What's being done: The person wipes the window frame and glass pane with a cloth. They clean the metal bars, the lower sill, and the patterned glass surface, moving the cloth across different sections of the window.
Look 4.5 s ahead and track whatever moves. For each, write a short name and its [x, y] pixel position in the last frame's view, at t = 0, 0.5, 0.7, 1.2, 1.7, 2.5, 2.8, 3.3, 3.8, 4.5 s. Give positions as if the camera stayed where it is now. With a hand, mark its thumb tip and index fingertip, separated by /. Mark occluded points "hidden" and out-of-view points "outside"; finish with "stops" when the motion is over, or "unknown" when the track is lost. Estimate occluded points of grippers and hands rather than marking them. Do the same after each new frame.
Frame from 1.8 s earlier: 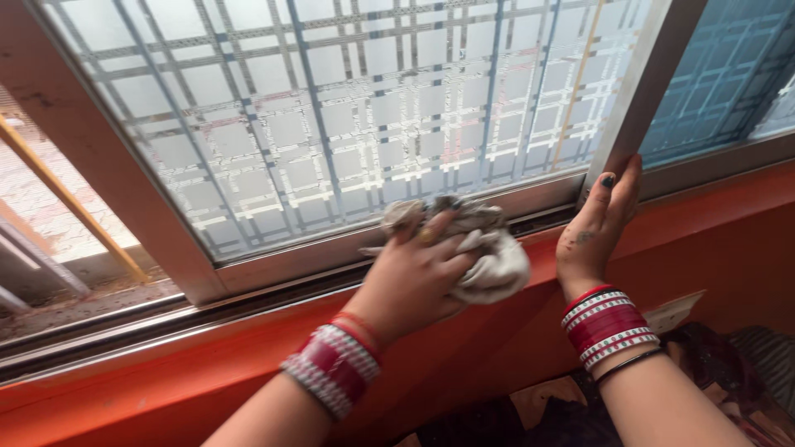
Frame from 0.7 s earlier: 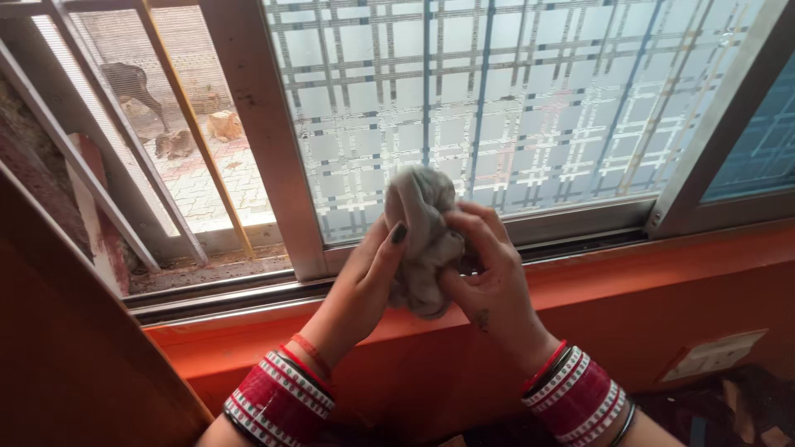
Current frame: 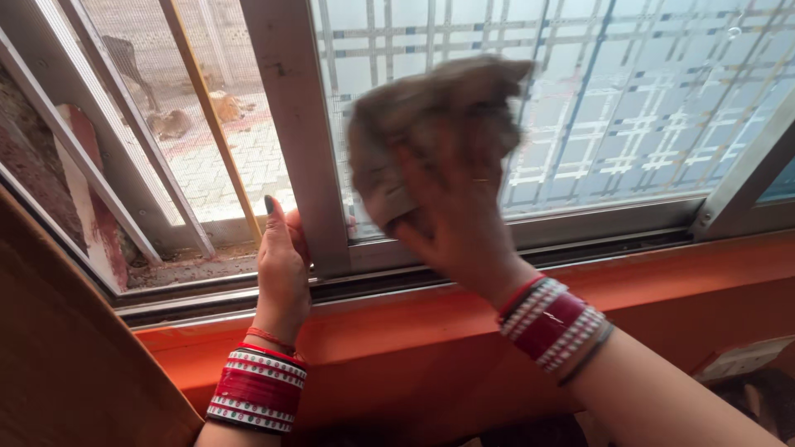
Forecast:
grey cleaning cloth: [422, 134] [322, 223] [293, 110] [313, 164] [418, 43] [600, 46] [339, 99] [362, 211] [427, 235] [394, 241]
left hand: [270, 205]/[333, 207] [244, 209]/[308, 194] [245, 209]/[326, 218] [243, 211]/[303, 193] [252, 214]/[346, 222] [296, 206]/[340, 228] [274, 211]/[331, 216] [254, 211]/[312, 203] [258, 207]/[343, 213] [261, 210]/[339, 210]
right hand: [393, 227]/[400, 143] [355, 267]/[314, 269] [340, 191]/[270, 149] [343, 251]/[288, 186] [401, 85]/outside [538, 91]/[598, 22] [337, 195]/[305, 123] [388, 272]/[355, 243] [419, 279]/[408, 254] [371, 294]/[358, 246]

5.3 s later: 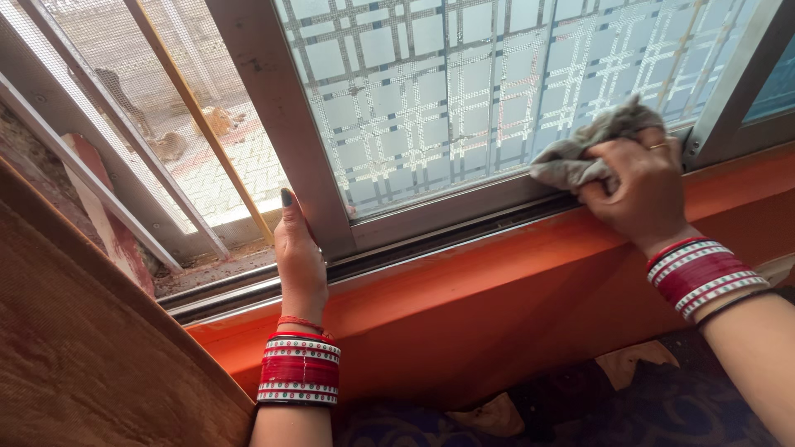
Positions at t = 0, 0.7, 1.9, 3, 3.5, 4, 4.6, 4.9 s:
grey cleaning cloth: [599, 149] [400, 218] [468, 193] [639, 119] [390, 120] outside outside outside
left hand: [280, 196]/[336, 204] [299, 199]/[323, 225] [302, 199]/[322, 224] [303, 199]/[323, 223] [292, 199]/[312, 212] outside outside outside
right hand: [586, 175]/[595, 157] [378, 278]/[358, 237] [446, 234]/[443, 192] [626, 134]/[661, 104] [385, 173]/[354, 149] outside outside outside

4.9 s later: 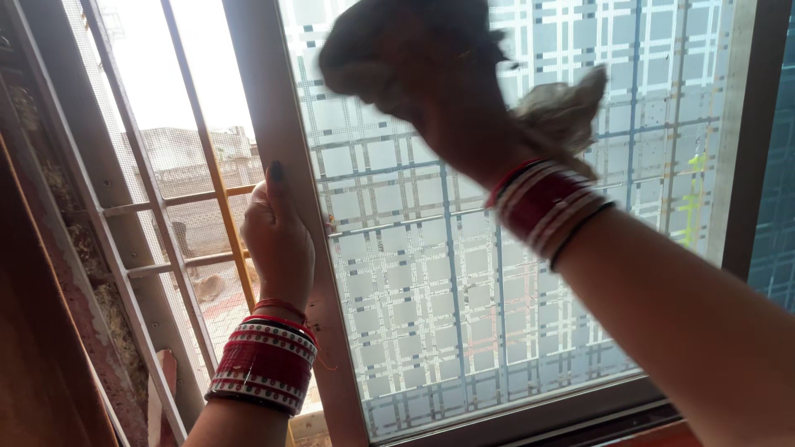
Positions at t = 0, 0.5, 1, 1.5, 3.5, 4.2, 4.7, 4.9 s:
grey cleaning cloth: [447, 68] [692, 107] [532, 303] [518, 219] [584, 210] [660, 257] [547, 358] [569, 400]
left hand: [273, 171]/[300, 206] [289, 175]/[292, 199] [505, 232]/[464, 140] [451, 198]/[435, 173] unknown
right hand: [370, 94]/[363, 57] [656, 96]/[691, 77] [496, 154]/[461, 183] [532, 176]/[511, 166] [535, 244]/[546, 213] [605, 278]/[633, 247] [519, 391]/[518, 364] [553, 436]/[542, 406]

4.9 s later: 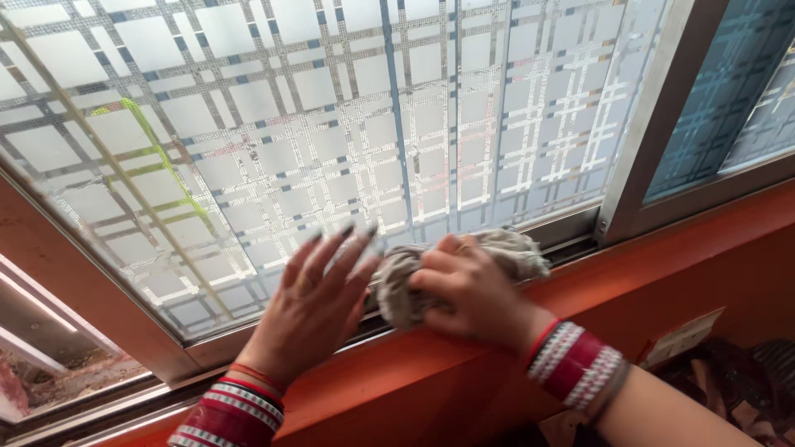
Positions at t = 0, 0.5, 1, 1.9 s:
grey cleaning cloth: [447, 271] [522, 274] [447, 295] [444, 298]
left hand: [366, 292]/[375, 248] [376, 317]/[380, 280] [368, 321]/[372, 276] [363, 316]/[373, 275]
right hand: [427, 308]/[418, 280] [515, 272]/[501, 256] [425, 339]/[418, 309] [409, 346]/[407, 316]

